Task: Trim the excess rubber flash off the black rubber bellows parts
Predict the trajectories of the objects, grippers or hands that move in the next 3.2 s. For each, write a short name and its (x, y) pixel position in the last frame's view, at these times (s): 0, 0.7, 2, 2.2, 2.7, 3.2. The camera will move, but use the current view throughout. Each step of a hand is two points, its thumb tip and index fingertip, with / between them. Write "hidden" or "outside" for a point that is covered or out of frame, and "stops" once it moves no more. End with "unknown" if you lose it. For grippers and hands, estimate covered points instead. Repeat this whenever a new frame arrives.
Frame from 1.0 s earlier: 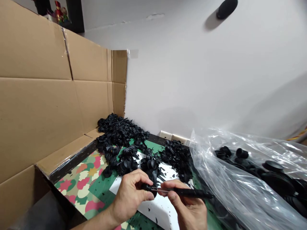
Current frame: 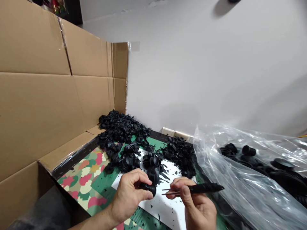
black-handled two-pronged trimming tool: (196, 188) (186, 194) (198, 193) (193, 195) (189, 195) (205, 195)
left hand: (154, 195)/(152, 187) (155, 196)/(153, 188) (153, 194)/(150, 188) (156, 194)/(151, 189) (155, 196)/(152, 190) (154, 199)/(153, 195)
right hand: (183, 184)/(174, 190) (171, 191)/(167, 190) (183, 188)/(174, 180) (181, 193)/(174, 188) (176, 192)/(171, 190) (187, 188)/(182, 184)

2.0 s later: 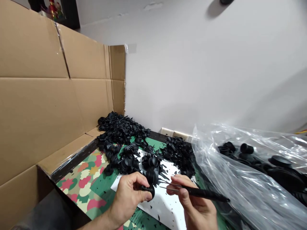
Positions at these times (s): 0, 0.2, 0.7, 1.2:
black-handled two-pronged trimming tool: (196, 192) (191, 194) (187, 195) (203, 195)
left hand: (152, 195)/(148, 188) (154, 195)/(150, 189) (154, 196)/(150, 191) (153, 200)/(152, 196)
right hand: (181, 188)/(172, 180) (178, 193)/(172, 188) (173, 192)/(169, 190) (185, 188)/(181, 184)

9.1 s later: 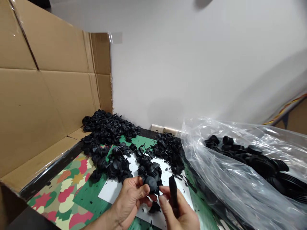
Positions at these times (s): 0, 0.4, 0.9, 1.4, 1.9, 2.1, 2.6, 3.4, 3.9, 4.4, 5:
black-handled two-pronged trimming tool: hidden (181, 190) (169, 182) (180, 170) (163, 189) (174, 174) (180, 176) (164, 183) (164, 189) (165, 190) (154, 191)
black rubber bellows part: (150, 185) (159, 186) (155, 187) (147, 184) (148, 188) (149, 192) (146, 187) (148, 186) (149, 188) (149, 190) (144, 201)
left hand: (153, 186)/(150, 189) (154, 199)/(154, 199) (151, 190)/(158, 188) (149, 199)/(149, 181) (153, 193)/(155, 187) (149, 199)/(152, 195) (151, 201)/(151, 185) (146, 198)/(147, 177) (156, 195)/(148, 182) (155, 199)/(152, 190) (146, 213)/(142, 210)

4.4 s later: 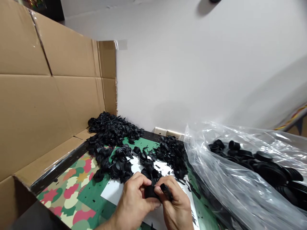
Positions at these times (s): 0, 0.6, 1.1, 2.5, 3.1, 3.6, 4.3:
black-handled two-pronged trimming tool: (166, 192) (155, 193) (179, 183) (179, 186) (183, 188) (186, 193) (176, 185)
black rubber bellows part: (151, 191) (145, 201) (143, 198) (146, 186) stops
left hand: (156, 201)/(153, 191) (147, 214)/(143, 211) (146, 210)/(148, 192) (150, 193)/(145, 181) (150, 195)/(145, 181) (150, 195)/(145, 182) (150, 198)/(146, 182)
right hand: (159, 185)/(157, 195) (157, 187)/(156, 194) (170, 176)/(166, 174) (164, 180)/(163, 182) (167, 179)/(167, 183) (171, 184)/(164, 174) (162, 180)/(159, 187)

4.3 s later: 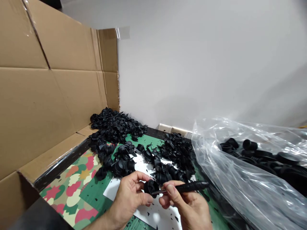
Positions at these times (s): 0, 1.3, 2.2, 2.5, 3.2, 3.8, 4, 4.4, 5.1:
black-handled two-pronged trimming tool: (183, 188) (207, 185) (188, 189) (182, 191) (173, 191) (170, 191) (171, 192) (169, 189) (194, 191)
black rubber bellows part: (151, 188) (139, 187) (143, 188) (145, 189) (148, 190) (149, 193) (152, 194) (151, 190) (149, 193)
left hand: (155, 200)/(150, 182) (140, 193)/(143, 180) (146, 195)/(144, 182) (148, 195)/(147, 183) (152, 201)/(150, 184) (152, 205)/(155, 188) (156, 206)/(157, 189) (157, 193)/(154, 185) (153, 194)/(154, 193)
right hand: (168, 182)/(164, 188) (195, 179)/(187, 181) (180, 184)/(174, 194) (174, 186)/(167, 197) (159, 190)/(157, 198) (156, 191)/(155, 197) (158, 190)/(157, 199) (158, 186)/(160, 198) (179, 188)/(174, 183)

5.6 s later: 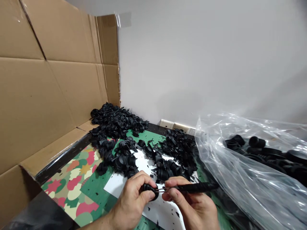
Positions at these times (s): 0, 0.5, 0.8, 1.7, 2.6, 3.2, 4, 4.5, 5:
black-handled two-pronged trimming tool: (188, 188) (221, 187) (206, 184) (187, 197) (205, 183) (199, 185) (188, 191) (185, 195) hidden
left hand: (152, 192)/(156, 191) (154, 196)/(155, 192) (152, 195)/(154, 189) (153, 197)/(157, 190) (151, 196)/(153, 187) (150, 193)/(151, 187) (149, 193)/(152, 190) (149, 193)/(153, 191) (151, 197)/(153, 193)
right hand: (171, 187)/(168, 188) (196, 175)/(194, 177) (196, 178)/(188, 181) (167, 193)/(166, 192) (198, 181)/(188, 186) (189, 184)/(178, 186) (172, 189)/(168, 187) (165, 193)/(163, 190) unknown

